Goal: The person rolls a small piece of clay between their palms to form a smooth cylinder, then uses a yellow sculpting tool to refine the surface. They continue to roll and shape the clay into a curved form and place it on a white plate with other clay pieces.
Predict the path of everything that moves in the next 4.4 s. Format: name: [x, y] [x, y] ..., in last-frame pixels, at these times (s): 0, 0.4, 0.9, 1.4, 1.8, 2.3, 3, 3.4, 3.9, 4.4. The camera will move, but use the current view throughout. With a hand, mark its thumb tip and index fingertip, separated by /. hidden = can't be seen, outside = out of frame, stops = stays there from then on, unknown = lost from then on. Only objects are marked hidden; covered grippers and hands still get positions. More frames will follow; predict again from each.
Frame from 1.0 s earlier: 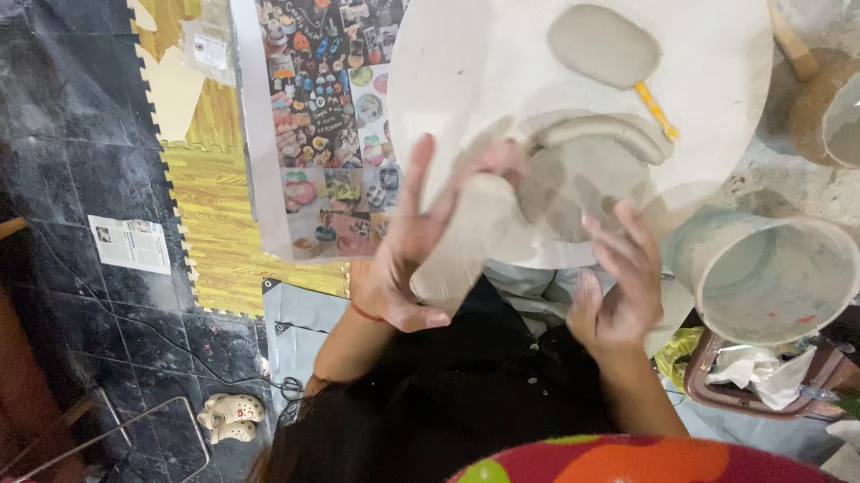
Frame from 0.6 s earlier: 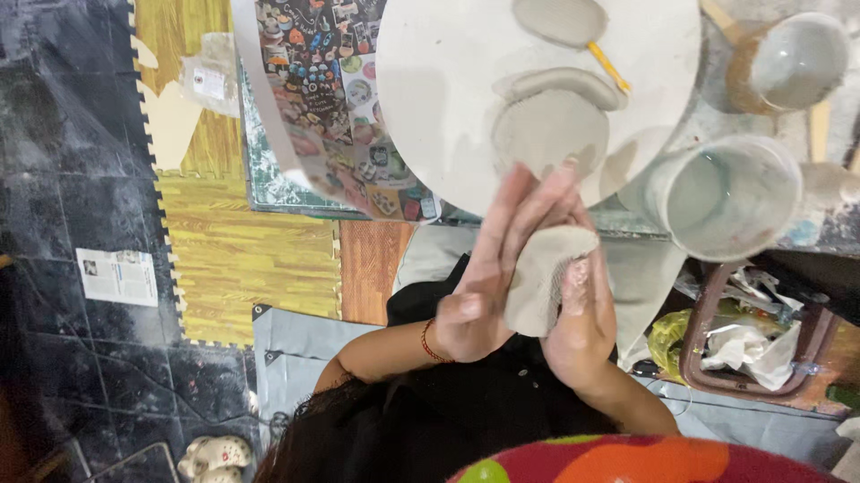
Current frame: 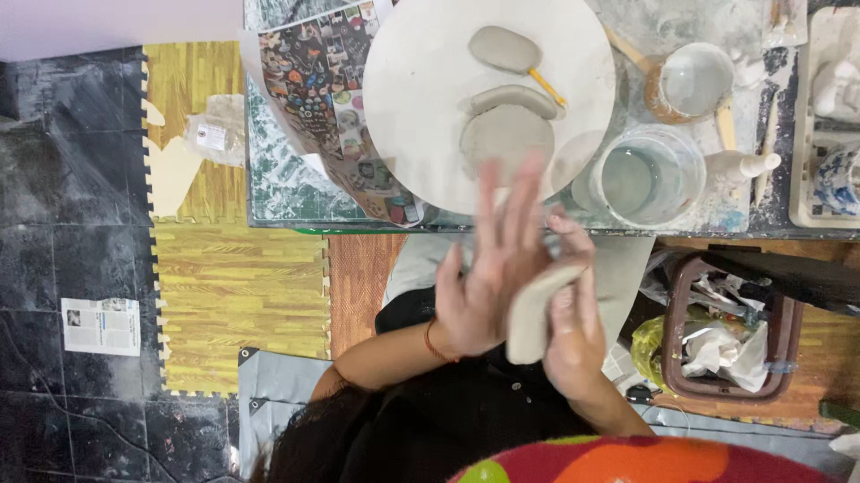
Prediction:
long flattened piece of grey clay: [535, 309] [538, 299] [515, 285] [511, 284] [543, 238] [526, 238] [502, 239] [505, 266] [513, 246] [547, 257]
left hand: [458, 245]/[511, 168] [497, 215]/[581, 159] [468, 211]/[534, 150] [474, 192]/[527, 147] [495, 183]/[585, 148] [469, 169]/[556, 123] [443, 198]/[500, 115] [447, 212]/[509, 125] [443, 221]/[505, 106] [467, 215]/[516, 111]
right hand: [563, 286]/[555, 242] [524, 217]/[593, 172] [472, 275]/[527, 142] [480, 226]/[510, 68] [523, 263]/[508, 88] [468, 277]/[470, 153] [461, 295]/[475, 160] [475, 308]/[540, 167] [507, 296]/[580, 167] [566, 258]/[577, 247]

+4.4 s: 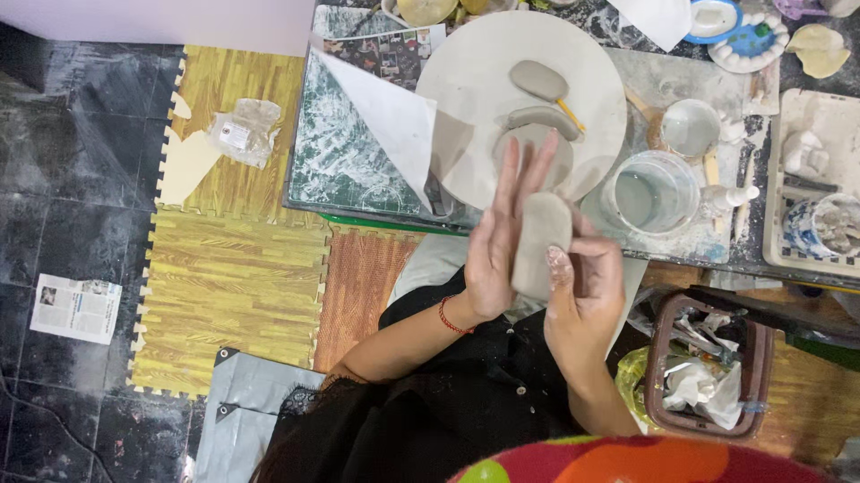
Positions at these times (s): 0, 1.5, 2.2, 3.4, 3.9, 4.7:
long flattened piece of grey clay: [540, 246] [502, 290] hidden [543, 278] [562, 272] [542, 284]
left hand: [484, 198]/[520, 135] [508, 199]/[564, 155] [496, 254]/[573, 229] [499, 216]/[574, 205] [553, 254]/[603, 226] [512, 309]/[517, 221]
right hand: [554, 251]/[563, 244] [525, 320]/[543, 274] [482, 285]/[489, 226] [471, 314]/[476, 255] [470, 300]/[465, 245] [559, 287]/[589, 197]

